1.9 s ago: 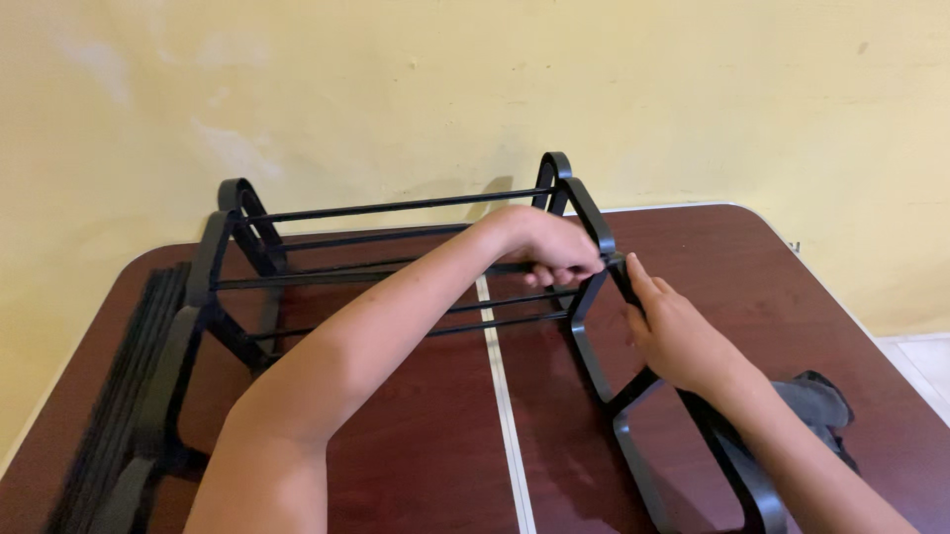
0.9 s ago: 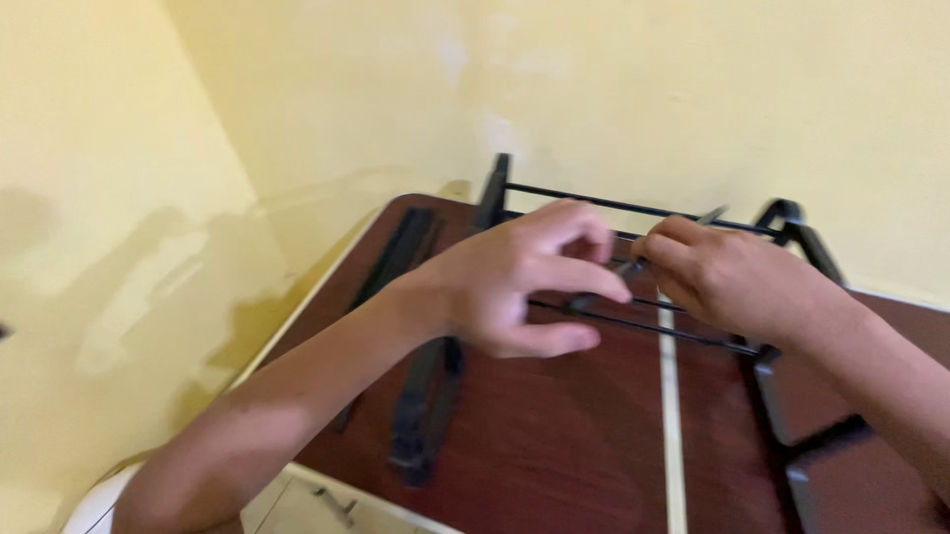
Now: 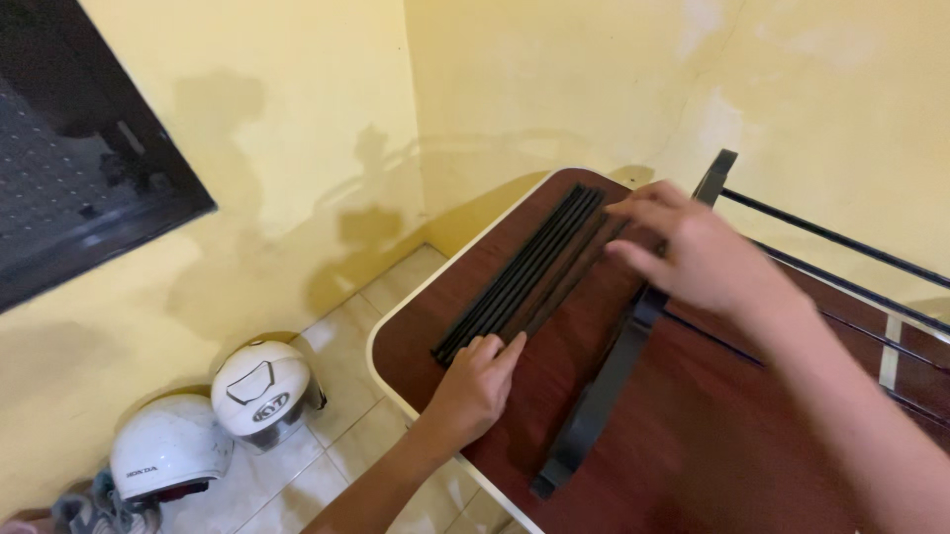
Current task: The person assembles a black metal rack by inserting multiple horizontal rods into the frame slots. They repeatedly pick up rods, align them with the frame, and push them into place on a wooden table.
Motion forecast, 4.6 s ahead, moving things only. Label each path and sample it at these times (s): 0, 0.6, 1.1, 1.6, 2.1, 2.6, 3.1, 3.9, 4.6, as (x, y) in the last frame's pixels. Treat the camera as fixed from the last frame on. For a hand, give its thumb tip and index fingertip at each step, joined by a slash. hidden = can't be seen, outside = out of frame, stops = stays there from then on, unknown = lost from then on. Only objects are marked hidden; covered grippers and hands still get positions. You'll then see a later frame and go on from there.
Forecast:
thin black metal rod: (857, 385) (857, 385) (857, 385) (874, 404) (859, 390) stops
left hand: (510, 371)/(522, 333) (513, 363)/(513, 353) (523, 355)/(508, 354) (685, 238)/(678, 211) (686, 253)/(691, 214) stops
right hand: (613, 252)/(612, 215) (737, 294)/(736, 291) (723, 352)/(710, 343) (681, 304)/(676, 292) (661, 301)/(651, 295) (666, 295)/(658, 306) (666, 300)/(656, 302) (662, 305)/(679, 311) (664, 304)/(681, 307)

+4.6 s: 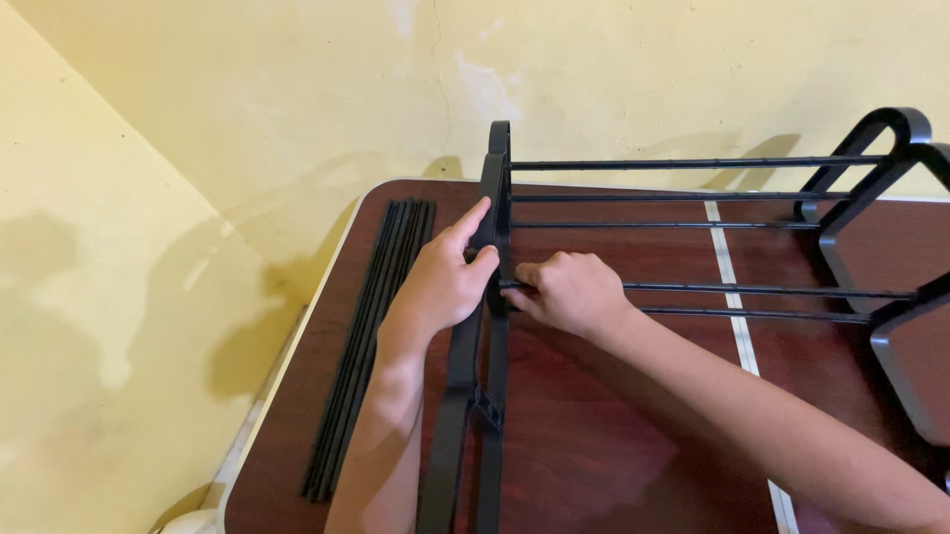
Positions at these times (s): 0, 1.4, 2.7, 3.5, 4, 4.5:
thin black metal rod: (705, 288) (702, 304) (731, 300) (718, 292) (716, 288) (708, 283)
left hand: (493, 250)/(483, 195) (875, 328)/(863, 278) (892, 300)/(862, 313) (889, 305)/(838, 309) (890, 300)/(844, 311) (911, 300)/(863, 308)
right hand: (506, 296)/(525, 286) outside outside outside outside outside

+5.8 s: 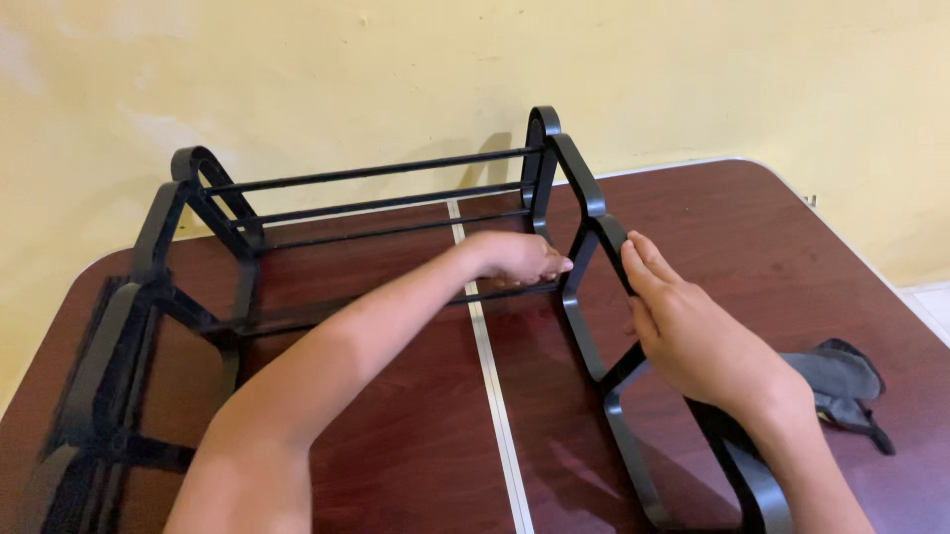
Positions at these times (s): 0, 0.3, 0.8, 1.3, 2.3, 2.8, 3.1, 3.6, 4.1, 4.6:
thin black metal rod: (398, 297) (378, 296) (415, 288) (427, 255) outside outside outside (36, 451) hidden hidden
left hand: (568, 265)/(543, 286) (555, 273)/(528, 280) (574, 233)/(556, 255) (600, 266)/(605, 225) outside outside outside (19, 485)/(24, 476) outside (134, 323)/(85, 266)
right hand: (633, 302)/(628, 243) (631, 304)/(622, 243) (642, 308)/(636, 246) (647, 261)/(654, 210) (64, 281)/(57, 263) (12, 322)/outside (171, 372)/(148, 374) (247, 415)/(230, 421) (263, 401)/(252, 399) (258, 342)/(264, 340)

